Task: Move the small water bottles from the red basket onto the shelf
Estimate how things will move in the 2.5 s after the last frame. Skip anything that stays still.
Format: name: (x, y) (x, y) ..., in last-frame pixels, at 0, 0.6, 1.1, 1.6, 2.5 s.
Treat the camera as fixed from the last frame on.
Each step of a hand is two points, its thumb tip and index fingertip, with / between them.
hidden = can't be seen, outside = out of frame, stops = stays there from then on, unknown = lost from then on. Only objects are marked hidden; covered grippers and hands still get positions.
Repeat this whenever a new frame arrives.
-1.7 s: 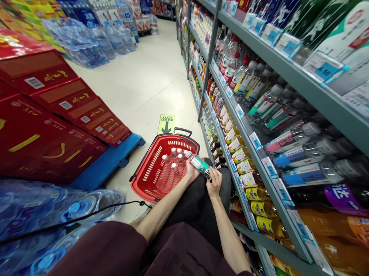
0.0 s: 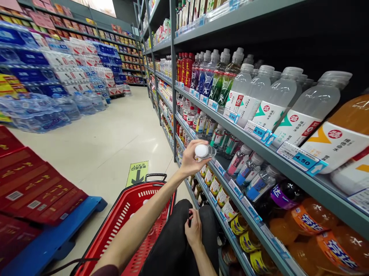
small water bottle with green label: (205, 153) (219, 143) (220, 146) (221, 145) (222, 143)
left hand: (212, 159)/(207, 144) (221, 146)/(223, 132) (227, 141)/(230, 132) unknown

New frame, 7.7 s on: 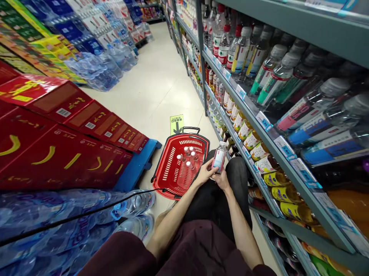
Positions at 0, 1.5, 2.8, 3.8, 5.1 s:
small water bottle with pink label: (219, 159) (218, 162) (211, 166) (204, 172) (210, 170)
left hand: (219, 169)/(217, 157) (216, 164)/(215, 157) (205, 159)/(215, 162) (197, 157)/(212, 160) unknown
right hand: (211, 174)/(213, 165) (218, 167)/(214, 164) (222, 168)/(214, 171) (223, 167)/(215, 172) (219, 168)/(214, 168)

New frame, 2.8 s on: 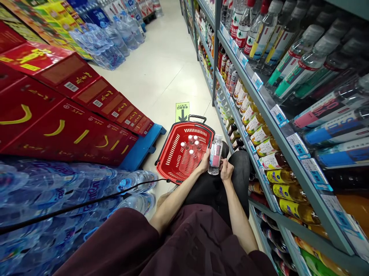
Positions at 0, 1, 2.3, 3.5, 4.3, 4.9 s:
small water bottle with pink label: (215, 156) (207, 161) (214, 160) (224, 161) stops
left hand: (210, 149)/(219, 153) (201, 145)/(217, 150) unknown
right hand: (225, 159)/(217, 161) (227, 158)/(218, 162) (223, 158)/(218, 158) (231, 155)/(218, 156) (225, 156)/(223, 154) (229, 157)/(222, 156)

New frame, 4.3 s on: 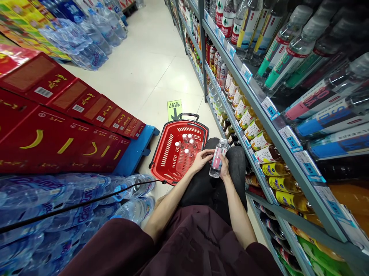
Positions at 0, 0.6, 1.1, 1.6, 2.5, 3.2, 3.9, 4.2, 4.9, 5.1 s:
small water bottle with pink label: (219, 159) (218, 160) (218, 160) (218, 161) (219, 163) (218, 165) (215, 158) (210, 160) (234, 108) (268, 86)

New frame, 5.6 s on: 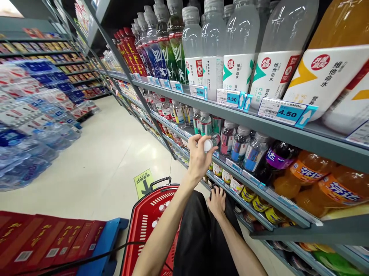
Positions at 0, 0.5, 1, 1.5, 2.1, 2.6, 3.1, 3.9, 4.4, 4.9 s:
small water bottle with pink label: (212, 143) (213, 135) (217, 134) (217, 134) (221, 131) (221, 131) (219, 131) stops
left hand: (215, 145)/(210, 137) (213, 130)/(211, 124) (218, 122)/(222, 120) (218, 120)/(221, 117) (223, 120)/(219, 112) (225, 120)/(218, 114) (218, 122)/(216, 115) (202, 202)/(197, 192) (189, 204)/(191, 206) (186, 224)/(185, 226)
right hand: (211, 197)/(211, 190) (212, 197)/(211, 191) (211, 197)/(211, 190) (211, 196)/(211, 190) (211, 196)/(212, 190) (211, 197)/(212, 190) (211, 197)/(212, 190) (211, 193)/(213, 189) (212, 192)/(216, 189) (210, 187)/(214, 188)

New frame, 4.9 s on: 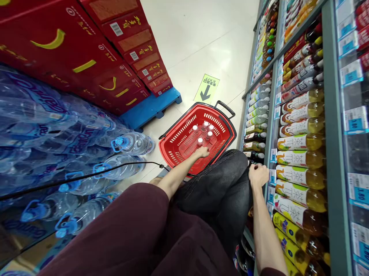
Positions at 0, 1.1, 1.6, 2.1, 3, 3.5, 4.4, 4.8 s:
small water bottle with pink label: (210, 130) hidden (215, 128) (235, 126) (262, 183) (252, 173) (252, 177) (251, 176)

